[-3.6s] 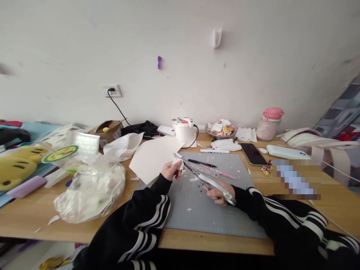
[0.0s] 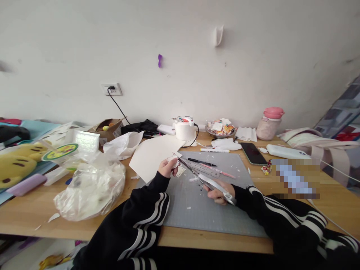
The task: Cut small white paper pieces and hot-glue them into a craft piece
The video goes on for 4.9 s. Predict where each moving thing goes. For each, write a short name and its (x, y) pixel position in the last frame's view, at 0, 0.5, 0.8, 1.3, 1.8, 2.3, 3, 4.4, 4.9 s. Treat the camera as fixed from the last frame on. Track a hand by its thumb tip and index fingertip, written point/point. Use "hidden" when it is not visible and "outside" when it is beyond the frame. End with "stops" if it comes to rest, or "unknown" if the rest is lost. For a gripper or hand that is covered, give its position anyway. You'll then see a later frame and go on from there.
small jagged white paper cutout: (174, 160) (173, 158) (173, 158) (173, 158) (173, 158) (173, 158) (173, 158) (179, 161) (181, 162)

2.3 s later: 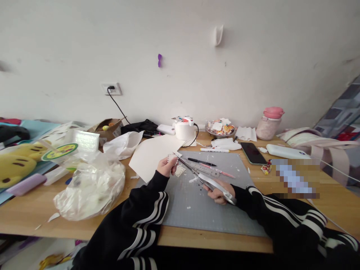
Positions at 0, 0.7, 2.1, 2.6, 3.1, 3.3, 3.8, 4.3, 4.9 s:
small jagged white paper cutout: (173, 157) (173, 157) (179, 161) (181, 162) (182, 163) (182, 162) (182, 163) (178, 163) (178, 162)
left hand: (179, 156)/(175, 165) (179, 156)/(175, 165) (184, 161)/(182, 170) (182, 158)/(180, 167) (183, 159)/(181, 167) (183, 159)/(181, 168) (182, 159)/(180, 167) stops
right hand: (211, 199)/(208, 189) (211, 199)/(207, 189) (211, 199)/(208, 189) (209, 198)/(209, 189) (209, 186)/(211, 189) (206, 190)/(211, 189) (205, 190)/(210, 189) (204, 188)/(212, 189) (201, 187)/(207, 189)

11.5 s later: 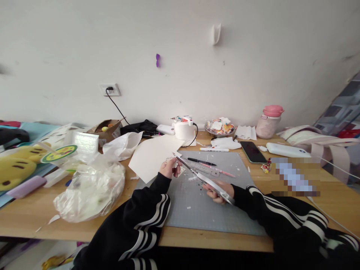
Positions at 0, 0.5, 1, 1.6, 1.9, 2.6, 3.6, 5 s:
large silver scissors: (203, 178) (203, 178) (203, 178) (204, 178) (204, 178) (203, 178) (203, 178) (212, 162)
right hand: (202, 186)/(207, 188) (201, 185)/(208, 188) (201, 187)/(207, 188) (203, 191)/(210, 189) (204, 190)/(210, 189) (204, 190)/(209, 189) (205, 192)/(210, 189) (213, 173)/(216, 171)

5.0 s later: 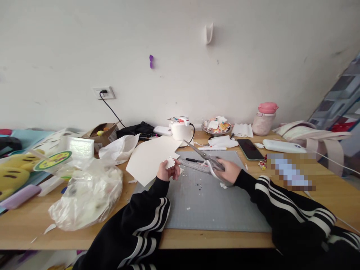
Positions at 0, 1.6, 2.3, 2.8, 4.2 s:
large silver scissors: (208, 162) (221, 162) stops
small jagged white paper cutout: (170, 163) (193, 186) (193, 186) (193, 186) hidden
thin white paper piece: (223, 142) (226, 135) (207, 162) (191, 165) (190, 163)
left hand: (170, 159)/(178, 164) (196, 177)/(196, 184) (183, 175)/(192, 159) (185, 168)/(177, 157) (183, 178)/(186, 164)
right hand: (211, 172)/(214, 170) (230, 137)/(229, 131) (205, 144)/(198, 146) (195, 159)/(189, 156) (192, 173)/(190, 175)

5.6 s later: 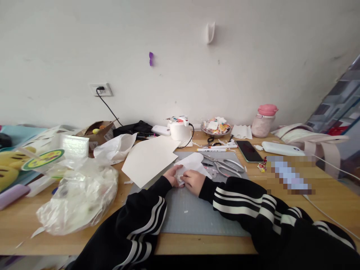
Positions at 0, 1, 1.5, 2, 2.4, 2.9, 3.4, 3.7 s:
left hand: (184, 184)/(184, 167) (177, 182)/(178, 176) (179, 184)/(180, 177) (179, 182)/(179, 176) (181, 180)/(179, 175) (171, 173)/(172, 171) (176, 173)/(175, 166) (178, 171)/(177, 171)
right hand: (183, 181)/(180, 182) (186, 182)/(181, 181) (187, 179)/(183, 177) (185, 177)/(183, 178) (184, 178)/(181, 176) (183, 178)/(182, 175) (184, 178)/(184, 177) (184, 178)/(183, 177)

